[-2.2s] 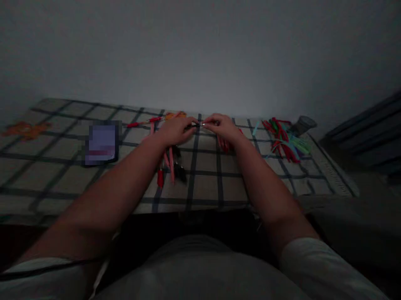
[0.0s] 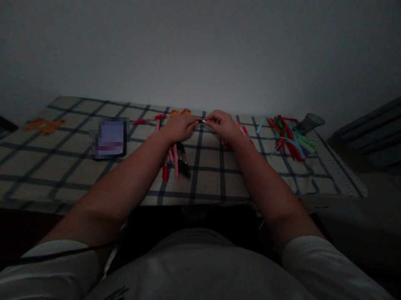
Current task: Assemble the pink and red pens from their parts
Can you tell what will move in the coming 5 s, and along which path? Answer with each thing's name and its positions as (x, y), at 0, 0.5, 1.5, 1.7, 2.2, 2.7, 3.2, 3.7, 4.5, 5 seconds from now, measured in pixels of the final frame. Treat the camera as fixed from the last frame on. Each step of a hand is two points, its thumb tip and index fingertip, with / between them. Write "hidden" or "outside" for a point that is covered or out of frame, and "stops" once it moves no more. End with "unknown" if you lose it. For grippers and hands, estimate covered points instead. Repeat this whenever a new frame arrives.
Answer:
right hand: (204, 124)/(203, 123) (204, 124)/(201, 123) (205, 124)/(202, 123) (204, 124)/(202, 122) (203, 124)/(201, 123) (202, 123)/(203, 126) (203, 120)/(209, 129) (202, 123)/(203, 128) (203, 122)/(203, 124) (202, 121)/(205, 128)

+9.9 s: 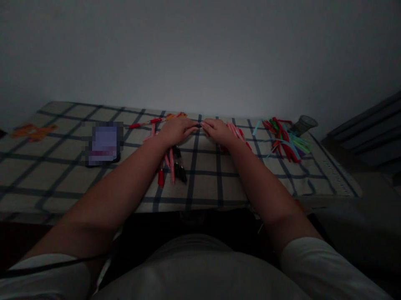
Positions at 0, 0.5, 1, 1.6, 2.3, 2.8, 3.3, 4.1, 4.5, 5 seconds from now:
black pen: (195, 126) (196, 126) (197, 123) (209, 127) (206, 128) stops
left hand: (195, 128)/(197, 128) (195, 128)/(198, 126) (196, 130)/(203, 117) (203, 147)/(213, 131) (202, 147)/(207, 136) (201, 148)/(210, 130) stops
right hand: (199, 124)/(206, 132) (197, 121)/(205, 133) (204, 111)/(207, 120) (208, 101)/(208, 114) (203, 109)/(206, 118) (204, 108)/(207, 116) (204, 109)/(206, 117) (204, 108)/(207, 115) (204, 111)/(205, 112) (203, 113)/(205, 114)

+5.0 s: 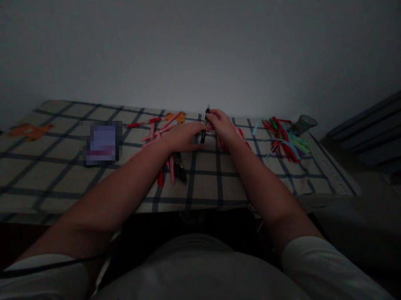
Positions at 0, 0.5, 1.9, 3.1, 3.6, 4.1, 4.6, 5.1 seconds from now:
black pen: (205, 125) (205, 125) (205, 125) (204, 125) (213, 121) (221, 129) (228, 136) (228, 136)
left hand: (202, 146)/(208, 130) (202, 146)/(208, 131) (200, 147)/(208, 130) (201, 147)/(209, 130) (203, 144)/(210, 123) (200, 142)/(208, 124) (199, 141)/(207, 124) (199, 139)/(202, 128)
right hand: (203, 112)/(205, 113) (204, 115)/(205, 113) (202, 112)/(204, 112) (203, 114)/(203, 112) (211, 112)/(209, 108) unknown

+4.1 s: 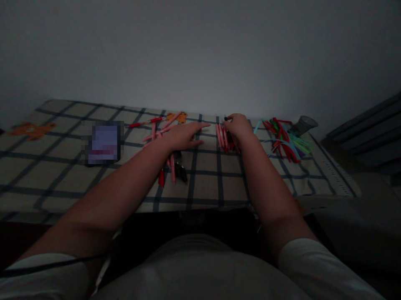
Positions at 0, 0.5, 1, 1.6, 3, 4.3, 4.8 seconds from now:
black pen: (222, 129) (229, 136) stops
black pen: (181, 165) (181, 165) (181, 165) (181, 165) (193, 163) (192, 121) (192, 123)
left hand: (201, 142)/(208, 124) (200, 141)/(207, 124) (199, 139)/(202, 129) (184, 120)/(182, 120) (182, 121)/(180, 122) (194, 124)/(197, 119) (192, 126)/(194, 122)

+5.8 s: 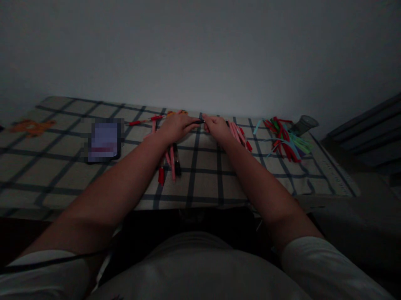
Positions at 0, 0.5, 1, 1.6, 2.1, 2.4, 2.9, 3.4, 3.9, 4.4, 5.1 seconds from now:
right hand: (195, 110)/(205, 128) (196, 109)/(206, 128) (197, 108)/(207, 127) (198, 110)/(207, 123) (202, 107)/(208, 124) (203, 113)/(208, 122) (201, 111)/(208, 124) (201, 115)/(205, 119) (200, 112)/(207, 125) (204, 116)/(205, 121) (203, 116)/(206, 124)

